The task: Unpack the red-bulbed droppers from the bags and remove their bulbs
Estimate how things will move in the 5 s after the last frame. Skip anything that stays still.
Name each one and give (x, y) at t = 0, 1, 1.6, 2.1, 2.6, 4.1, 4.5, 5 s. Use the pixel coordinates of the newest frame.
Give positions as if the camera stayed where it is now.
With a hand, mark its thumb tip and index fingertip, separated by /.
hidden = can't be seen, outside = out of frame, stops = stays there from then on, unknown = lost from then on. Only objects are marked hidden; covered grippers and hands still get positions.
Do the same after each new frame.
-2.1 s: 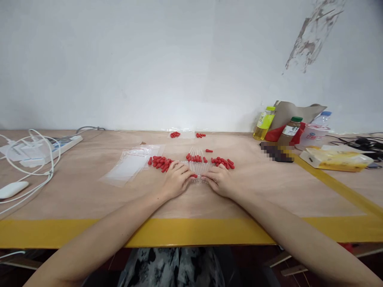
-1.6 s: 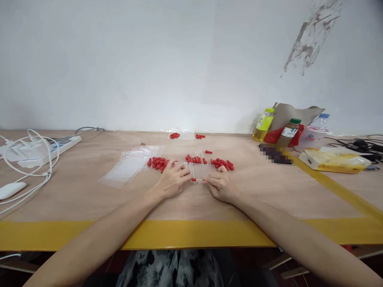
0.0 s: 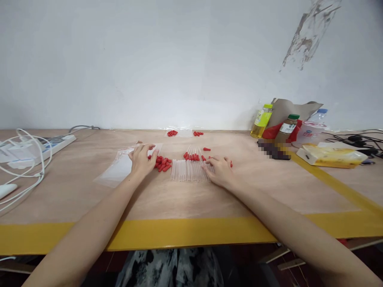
red rubber bulb: (203, 159) (206, 151) (200, 174) (201, 177) (212, 161) (226, 157) (225, 159) hidden
clear glass dropper tube: hidden hidden (193, 175) (194, 177) (172, 162) hidden hidden hidden
left hand: (156, 151)/(155, 148) (181, 165)/(180, 151) (191, 174)/(191, 175) (189, 175)/(191, 177) (170, 156)/(174, 153) (193, 179)/(192, 165) (191, 179)/(190, 164) (190, 179)/(189, 164)
right hand: (204, 165)/(206, 165) (205, 152)/(207, 154) (201, 175)/(201, 173) (202, 177)/(203, 178) (217, 163)/(211, 159) (228, 156)/(226, 155) (228, 157)/(227, 158) (225, 149)/(225, 151)

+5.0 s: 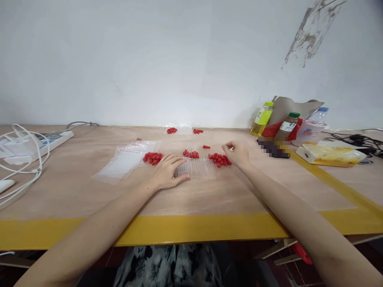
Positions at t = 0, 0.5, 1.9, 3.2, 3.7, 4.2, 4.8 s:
red rubber bulb: (197, 155) (194, 155) (202, 177) (205, 172) (225, 151) (228, 151) (229, 156)
clear glass dropper tube: hidden hidden (195, 177) (197, 171) (184, 160) (194, 166) hidden
left hand: (189, 176)/(188, 161) (190, 180)/(188, 162) (194, 176)/(193, 176) (188, 171)/(191, 172) (185, 161)/(191, 158) (194, 169)/(195, 165) (198, 179)/(197, 166)
right hand: (224, 146)/(224, 149) (191, 148)/(199, 150) (201, 178)/(207, 177) (213, 173)/(209, 178) (229, 152)/(225, 149) stops

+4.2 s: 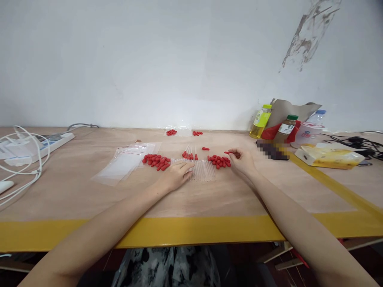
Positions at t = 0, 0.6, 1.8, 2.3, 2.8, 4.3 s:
red rubber bulb: hidden (196, 158) (194, 155) (206, 172) (200, 176) (228, 151)
clear glass dropper tube: hidden hidden hidden (199, 172) (195, 175) (189, 163)
left hand: (193, 171)/(194, 166) (197, 180)/(197, 168) (181, 169)/(182, 162) (191, 173)/(196, 166) (192, 175)/(193, 176) (189, 166)/(194, 161)
right hand: (230, 154)/(227, 152) (230, 155)/(226, 153) (193, 151)/(197, 151) (211, 172)/(209, 173) (203, 176)/(205, 175) (228, 153)/(230, 152)

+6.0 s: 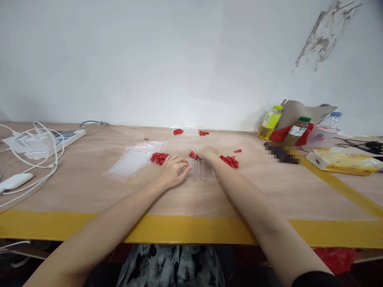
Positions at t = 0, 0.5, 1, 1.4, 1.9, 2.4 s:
red rubber bulb: (197, 156) (216, 170) (209, 177) (228, 167) (238, 151) (229, 155)
clear glass dropper tube: hidden (205, 170) (202, 177) (184, 166) (195, 159) (203, 167)
left hand: (191, 167)/(190, 169) (196, 170)/(198, 160) (200, 176)/(201, 177) (186, 165)/(188, 165) (197, 161)/(201, 160) (209, 171)/(205, 165)
right hand: (199, 154)/(202, 154) (216, 169)/(214, 163) (211, 177)/(212, 177) (227, 169)/(223, 167) (238, 154)/(238, 151) (230, 154)/(231, 154)

